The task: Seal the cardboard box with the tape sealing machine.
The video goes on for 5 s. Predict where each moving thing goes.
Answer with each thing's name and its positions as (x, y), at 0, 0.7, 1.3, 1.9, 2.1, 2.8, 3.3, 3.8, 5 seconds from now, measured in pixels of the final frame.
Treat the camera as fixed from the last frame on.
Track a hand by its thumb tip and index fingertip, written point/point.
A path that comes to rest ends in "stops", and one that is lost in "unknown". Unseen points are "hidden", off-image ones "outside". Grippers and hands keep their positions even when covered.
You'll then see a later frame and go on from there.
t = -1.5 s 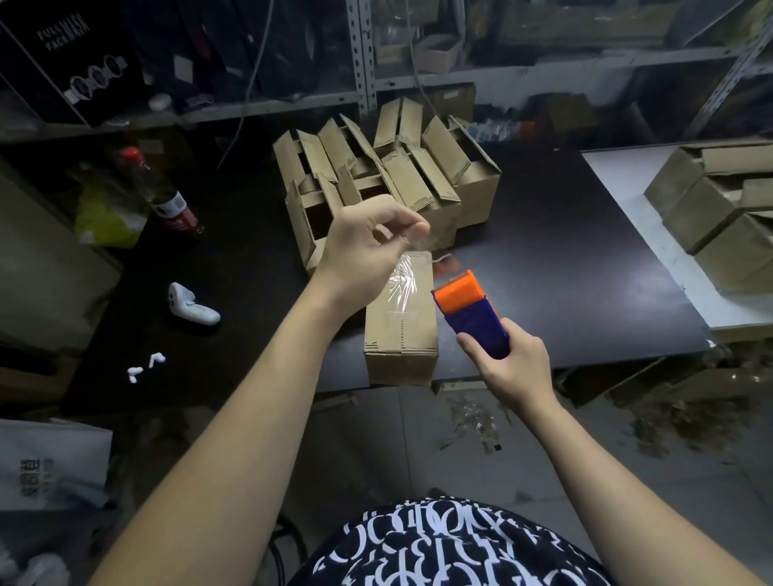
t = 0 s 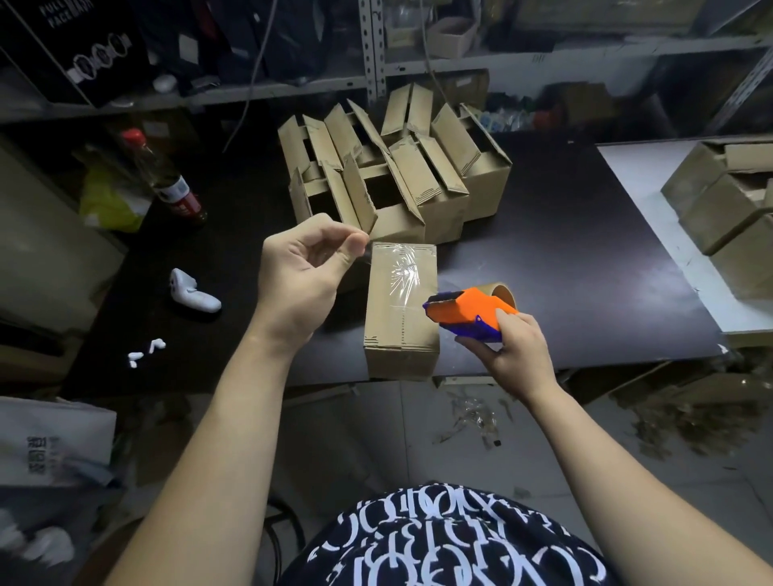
orange and blue tape dispenser: (471, 312) (516, 306) (463, 310) (483, 324) stops
small cardboard box: (402, 309) (402, 309) (402, 309) (402, 309) (402, 309) (402, 309) (402, 309) (402, 309) (386, 307)
strip of clear tape: (399, 273) (413, 291) (404, 320) (390, 329) (397, 347) (403, 355) (403, 354) (404, 358) (407, 347)
left hand: (362, 238)/(366, 238) (448, 286)/(448, 285) (406, 305)/(407, 292) (358, 292)/(358, 287) (350, 311)/(349, 309) (353, 327)/(352, 323) (359, 337)/(358, 337) (358, 344)/(355, 341) (373, 353)/(377, 339)
right hand: (462, 338)/(487, 336) (517, 290)/(514, 324) (464, 314)/(465, 285) (420, 353)/(420, 357) (438, 349)/(435, 361) (458, 336)/(454, 359) (450, 341)/(444, 357) (444, 359)/(452, 350) (445, 343)/(440, 337)

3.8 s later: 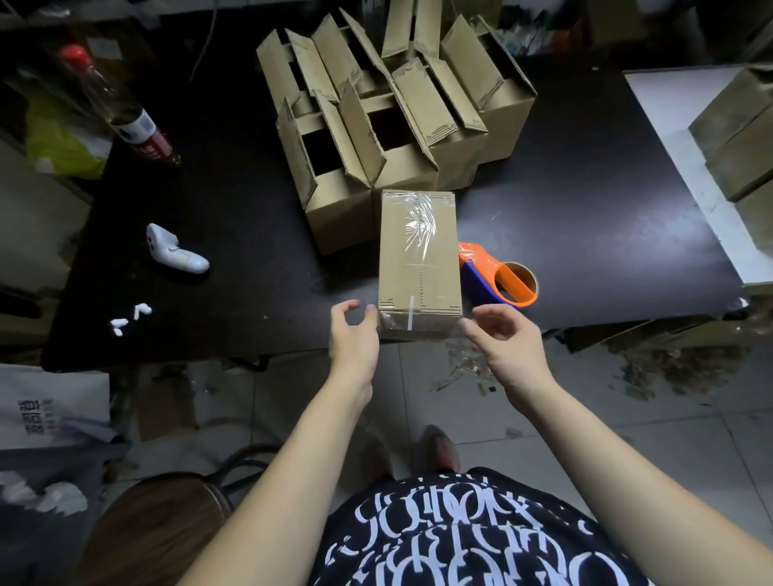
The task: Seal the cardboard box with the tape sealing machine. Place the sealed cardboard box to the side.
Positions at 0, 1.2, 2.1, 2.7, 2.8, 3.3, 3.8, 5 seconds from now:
small cardboard box: (419, 263) (421, 263) (426, 262) (549, 176) (569, 168) (627, 112) (621, 94) (624, 98)
small cardboard box: (493, 88) (493, 88) (493, 88) (493, 88) (493, 88) (493, 88) (493, 88) (505, 63)
strip of clear tape: (419, 321) (425, 312) (426, 300) hidden hidden hidden hidden hidden
left hand: (368, 307)/(364, 304) (386, 318)/(391, 303) (404, 304)/(388, 266) (516, 219)/(505, 170) (544, 201)/(531, 159) (655, 114)/(627, 93) (653, 97)/(628, 81) (485, 32)/(491, 14)
right hand: (463, 322)/(471, 313) (467, 307)/(462, 301) (458, 295)/(455, 283) (597, 215)/(597, 211) (621, 196)/(619, 193) (700, 100)/(690, 106) (689, 85)/(682, 84) (514, 78)/(541, 89)

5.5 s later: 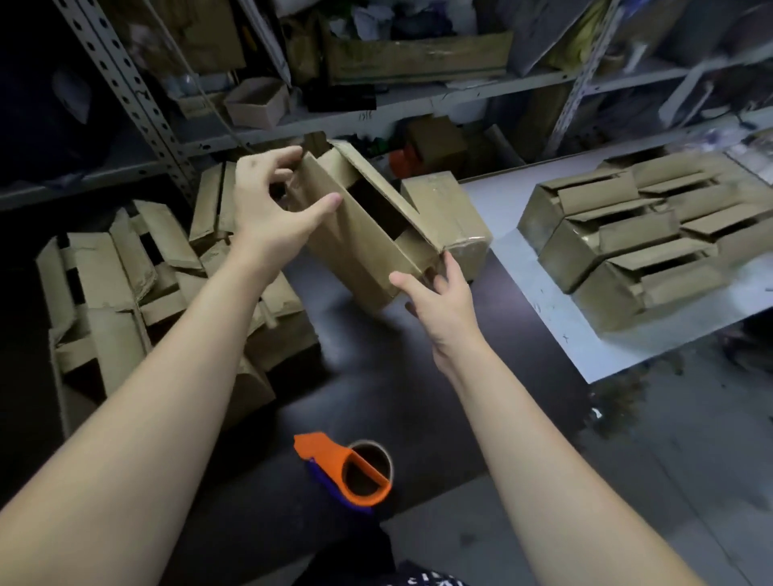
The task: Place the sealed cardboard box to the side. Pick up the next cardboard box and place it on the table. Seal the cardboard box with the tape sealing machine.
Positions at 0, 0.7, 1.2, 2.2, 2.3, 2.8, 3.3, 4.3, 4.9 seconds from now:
orange and blue tape dispenser: (347, 470) (347, 470) (347, 470) (279, 429) (231, 452) outside outside (146, 565) (115, 571)
small cardboard box: (362, 227) (288, 472) (164, 585) (167, 582) outside stops
left hand: (338, 196)/(303, 151) (203, 504)/(117, 446) outside/(81, 560) (96, 583)/(78, 526) (73, 578)/(45, 515) outside outside outside (106, 583)/(18, 573)
right hand: (382, 274)/(424, 244) (365, 454)/(376, 384) (224, 560)/(224, 504) (281, 459)/(314, 441) (235, 485)/(272, 455) outside/(211, 577) outside/(206, 579) outside/(185, 493) outside/(157, 508)

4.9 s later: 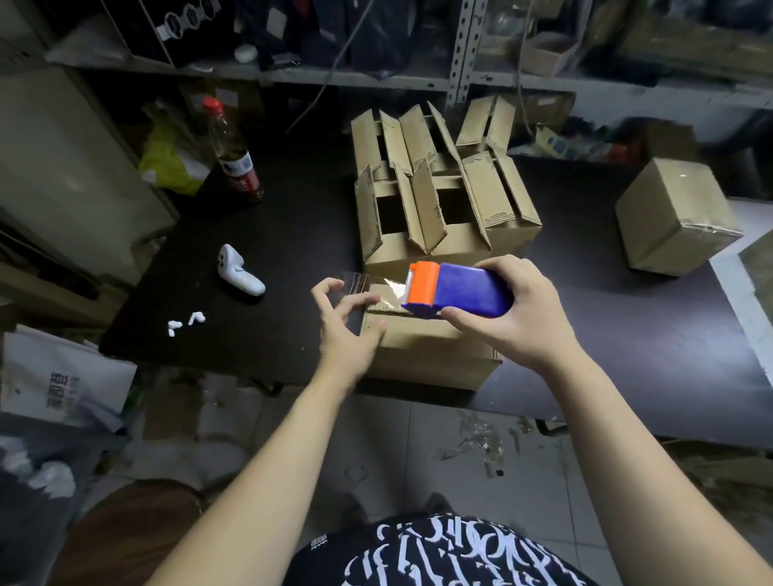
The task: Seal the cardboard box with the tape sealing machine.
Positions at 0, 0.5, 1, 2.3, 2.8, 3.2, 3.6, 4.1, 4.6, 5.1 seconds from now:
orange and blue tape dispenser: (457, 291) (439, 299) (439, 303) (537, 312) (584, 340) (565, 362) (544, 365) (557, 373) (564, 354) (603, 319)
small cardboard box: (429, 341) (429, 341) (429, 341) (441, 327) (455, 328) (458, 328) (457, 328) (460, 332) (452, 331) (516, 350)
left hand: (381, 325)/(347, 288) (337, 299)/(338, 306) (359, 310)/(333, 305) (376, 285)/(367, 282) (380, 286)/(370, 283) (382, 285)/(372, 281) (385, 285)/(374, 281) (398, 287)/(386, 287) (388, 288)/(365, 269) (465, 332)/(431, 338)
right hand: (446, 314)/(471, 277) (429, 304)/(454, 284) (428, 307)/(450, 283) (516, 311)/(506, 288) (572, 354)/(583, 331) (559, 378)/(579, 384) (531, 366)/(537, 385) (538, 352)/(546, 383) (544, 349)/(576, 378) (574, 329)/(592, 351)

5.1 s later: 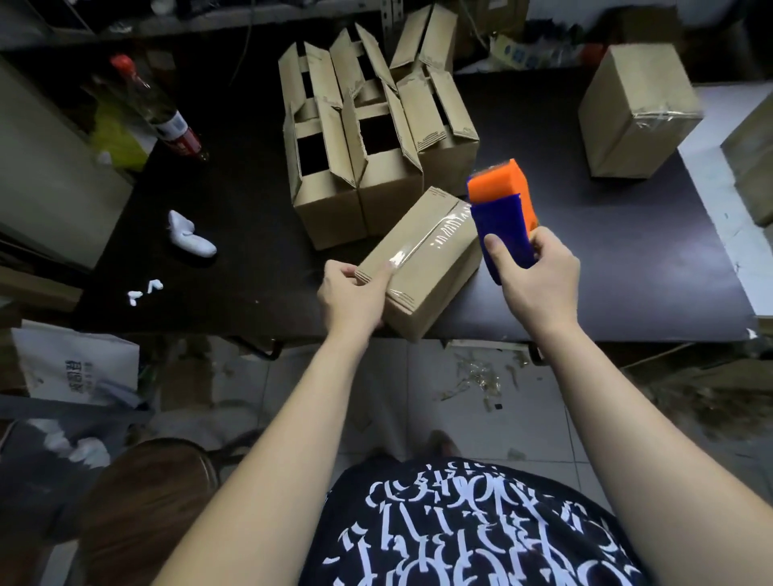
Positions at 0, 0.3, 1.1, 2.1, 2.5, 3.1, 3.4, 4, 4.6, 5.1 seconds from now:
orange and blue tape dispenser: (502, 217) (478, 227) (457, 235) (496, 267) (558, 262) (511, 264) (519, 274) stops
small cardboard box: (420, 262) (432, 264) (436, 258) stops
strip of clear tape: hidden hidden hidden (420, 158) (446, 151) (425, 230) (403, 224) (413, 271) (416, 291) (419, 294)
left hand: (390, 258)/(361, 269) (412, 250)/(384, 262) (422, 174)/(427, 178) (388, 81)/(388, 81) (433, 87)/(429, 94) (433, 197)/(426, 188) (414, 184)/(410, 190) (371, 233)/(373, 236) (373, 259)/(375, 265) (383, 273)/(385, 282)
right hand: (491, 238)/(513, 258) (470, 260)/(495, 260) (444, 265)/(480, 269) (485, 285)/(502, 290) (559, 251)/(546, 286) (504, 261)/(526, 247) (430, 244)/(406, 255) (454, 292)/(451, 305) (461, 282)/(462, 294) (458, 291)/(458, 292)

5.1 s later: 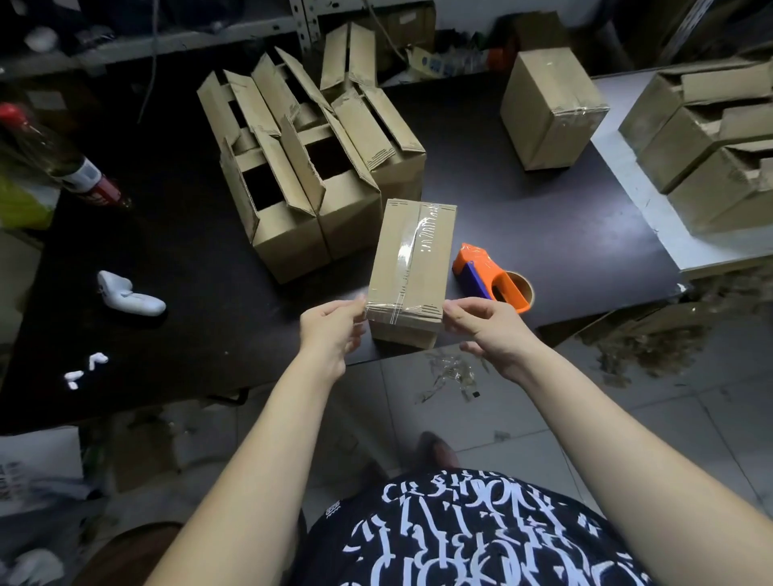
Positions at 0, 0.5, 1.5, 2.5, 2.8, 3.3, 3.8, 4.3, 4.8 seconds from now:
orange and blue tape dispenser: (493, 279) (493, 279) (493, 279) (493, 279) (493, 279) (493, 279) (484, 271) (509, 268) (530, 230)
small cardboard box: (412, 272) (412, 272) (424, 269) (426, 270) (428, 277) (411, 284) (398, 284) (446, 274) (496, 292)
strip of clear tape: (405, 313) (404, 314) (427, 314) (435, 307) hidden hidden hidden hidden hidden
left hand: (364, 298)/(367, 307) (356, 307)/(361, 288) (389, 319)/(392, 309) (393, 327)/(429, 294) (418, 296)/(419, 294) (354, 241)/(333, 224) (364, 295)/(344, 285) (437, 290)/(391, 270) (468, 200)/(451, 185)
right hand: (443, 303)/(441, 303) (445, 321)/(452, 308) (461, 311)/(458, 319) (465, 320)/(445, 301) (508, 293)/(503, 285) (461, 287)/(469, 276) (468, 268)/(481, 263) (495, 294)/(516, 291) (517, 253)/(534, 262)

